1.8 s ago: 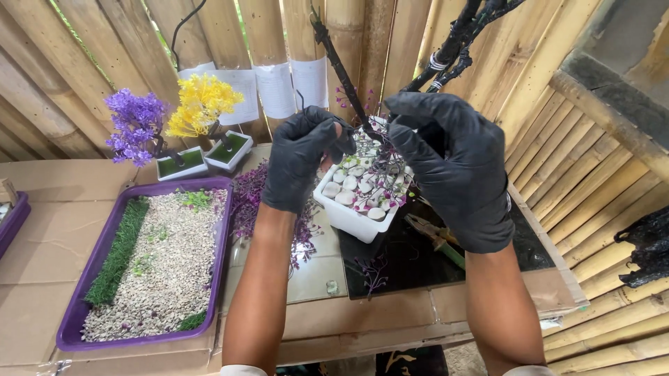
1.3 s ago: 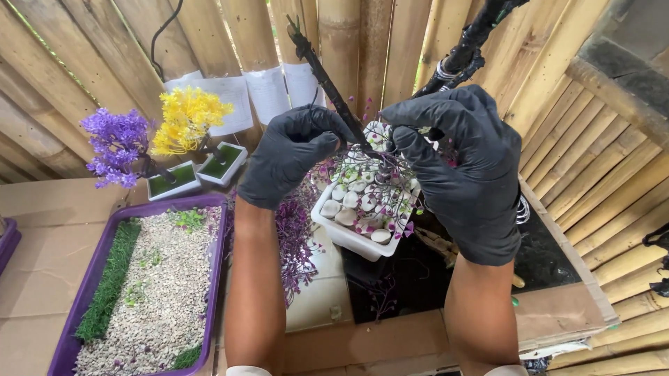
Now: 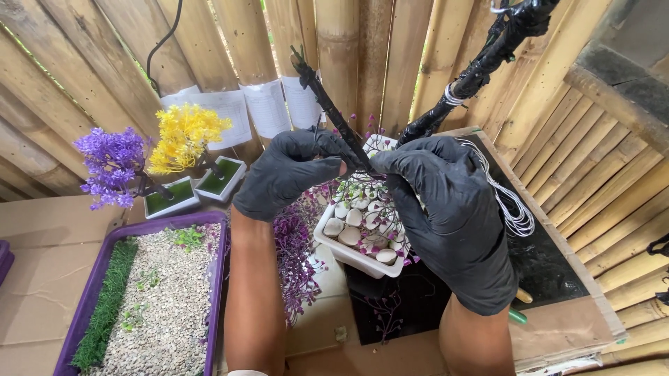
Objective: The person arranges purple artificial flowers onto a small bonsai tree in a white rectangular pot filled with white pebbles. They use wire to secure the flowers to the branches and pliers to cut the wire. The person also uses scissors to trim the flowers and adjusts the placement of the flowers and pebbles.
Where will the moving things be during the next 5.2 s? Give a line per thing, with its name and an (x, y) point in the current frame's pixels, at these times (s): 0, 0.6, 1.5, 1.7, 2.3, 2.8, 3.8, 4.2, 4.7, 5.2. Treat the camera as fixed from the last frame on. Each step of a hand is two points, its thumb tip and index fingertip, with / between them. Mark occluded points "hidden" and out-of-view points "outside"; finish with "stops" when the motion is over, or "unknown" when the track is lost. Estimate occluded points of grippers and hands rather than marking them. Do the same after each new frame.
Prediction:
pliers with green and yellow handles: (520, 302) (520, 302) (520, 302) (520, 302) (520, 302) (520, 302) (539, 342) (382, 372) (320, 266) (321, 256)
thin black piece of wire: (319, 127) (317, 125) (322, 119) (324, 116) (325, 119) (345, 141) (339, 135) (334, 132) (329, 121) (329, 118)
purple artificial flower sprig with green stems: (371, 201) (369, 200) (358, 198) (358, 198) (356, 196) (369, 205) (356, 201) (354, 201) (347, 196) (346, 194)
left hand: (344, 166)/(352, 152) (340, 159)/(347, 149) (352, 159)/(355, 149) (355, 158)/(356, 150) (343, 146)/(345, 155) (350, 145)/(350, 148) (349, 147)/(355, 152) (349, 147)/(353, 154) (347, 144)/(347, 157) (359, 146)/(357, 141)
right hand: (394, 173)/(379, 155) (377, 168)/(378, 153) (357, 158)/(363, 144) (364, 155)/(371, 148) (356, 157)/(370, 152) (514, 257)/(515, 251) outside/(514, 371) outside/(372, 346) (361, 286)/(357, 318) (353, 266)/(351, 292)

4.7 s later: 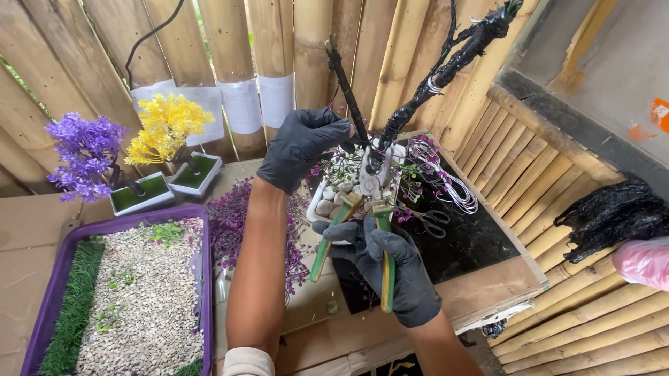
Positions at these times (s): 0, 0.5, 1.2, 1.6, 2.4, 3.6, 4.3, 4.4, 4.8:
pliers with green and yellow handles: (367, 198) (364, 193) (360, 194) (359, 193) (422, 250) (398, 176) (403, 172) (404, 171) (408, 162)
left hand: (351, 124)/(350, 136) (361, 125)/(355, 123) (355, 124)/(351, 124) (353, 125)/(351, 124) (356, 126)/(351, 131) stops
right hand: (377, 233)/(374, 260) (366, 220)/(367, 241) (364, 220)/(361, 243) (369, 219)/(367, 244) (411, 283)/(421, 274) (395, 211)/(412, 210) (395, 210)/(414, 210) (395, 208)/(416, 210) (443, 188)/(435, 195)

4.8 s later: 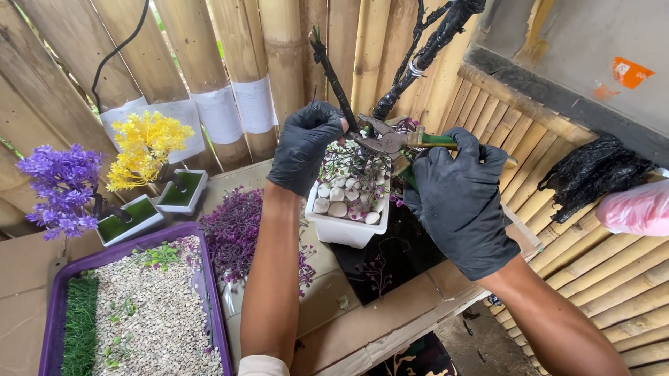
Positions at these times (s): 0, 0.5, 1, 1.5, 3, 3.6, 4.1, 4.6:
thin black piece of wire: (316, 99) (318, 98) (319, 100) (343, 130) (341, 136) stops
right hand: (435, 166)/(428, 174) (425, 166)/(432, 179) (409, 180)/(425, 156) (405, 190)/(418, 178) (395, 197)/(423, 184) (392, 204)/(422, 194) (395, 184)/(427, 174) (395, 179)/(430, 172)

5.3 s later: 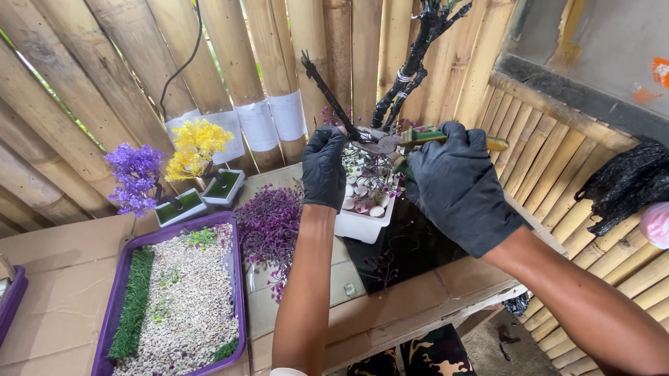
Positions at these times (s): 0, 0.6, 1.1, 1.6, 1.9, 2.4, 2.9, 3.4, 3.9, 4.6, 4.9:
pliers with green and yellow handles: (397, 144) (390, 214) (352, 186) (351, 179) (352, 174) (351, 174) (352, 174) (350, 174) (351, 174) stops
thin black piece of wire: (346, 137) (341, 136) (337, 133) (337, 134) (336, 132) (322, 133) (339, 136) stops
purple artificial flower sprig with green stems: (367, 169) (365, 165) (383, 167) (379, 165) (381, 163) stops
left hand: (344, 125)/(338, 130) (341, 124)/(336, 127) (340, 131)/(331, 131) (339, 129)/(333, 130) (338, 128)/(330, 133) (317, 134)/(296, 126) (333, 137)/(333, 138) (332, 142)/(333, 148) stops
right hand: (390, 181)/(415, 162) (377, 245)/(376, 224) (352, 197)/(346, 209) (355, 197)/(350, 210) (363, 194)/(356, 208) (362, 199)/(356, 201) (365, 195)/(365, 211) (358, 189)/(356, 206) (362, 189)/(363, 207) (370, 175)/(368, 197) (369, 184)/(360, 200)

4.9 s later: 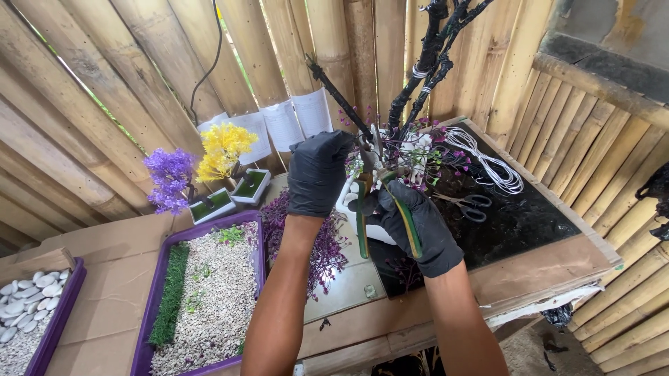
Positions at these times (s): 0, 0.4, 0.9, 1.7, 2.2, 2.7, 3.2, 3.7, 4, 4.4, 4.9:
thin black piece of wire: (356, 137) (357, 138) (356, 136) (357, 136) (353, 136) (351, 137) (352, 133) (348, 132) (348, 135) (351, 128) (362, 120)
left hand: (348, 141)/(354, 143) (348, 142)/(354, 144) (348, 142)/(354, 144) (347, 142)/(354, 145) (351, 137)/(353, 140) (345, 141)/(346, 132) (341, 134)/(343, 127) (343, 132)/(326, 132) (343, 128)/(339, 131) (352, 118)/(344, 119) (361, 117)/(366, 117)
right hand: (391, 184)/(381, 201) (388, 188)/(377, 201) (383, 182)/(385, 204) (387, 182)/(382, 196) (391, 185)/(385, 202) (391, 178)/(390, 201) (396, 183)/(397, 203) (387, 184)/(382, 201) (393, 185)/(388, 201) (398, 192)/(399, 208) (399, 182)/(396, 201)

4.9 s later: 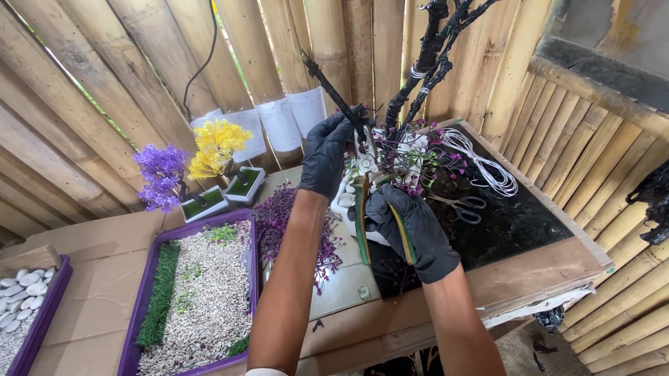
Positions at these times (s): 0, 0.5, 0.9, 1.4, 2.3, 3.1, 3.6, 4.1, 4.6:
pliers with green and yellow handles: (369, 172) (371, 172) (372, 184) (436, 243) (439, 238) (421, 232) stops
thin black piece of wire: (356, 119) (354, 126) (359, 133) (368, 128) (368, 125) hidden hidden hidden hidden
purple artificial flower sprig with green stems: (405, 161) (405, 161) (405, 161) (404, 164) (393, 166) (384, 173) (385, 169) stops
left hand: (355, 116)/(361, 116) (355, 115)/(353, 112) (361, 133)/(356, 119) (366, 128)/(361, 119) (368, 126)/(360, 124) (361, 130)/(353, 127) (362, 124)/(356, 119) (367, 126)/(360, 117) (370, 129)/(363, 133)
right hand: (393, 182)/(390, 201) (397, 183)/(395, 202) (390, 196)/(384, 213) (444, 263)/(431, 264) (440, 251)/(449, 244) (365, 120)/(333, 118) (363, 135)/(361, 123) (366, 126)/(362, 120) (376, 114)/(371, 115)

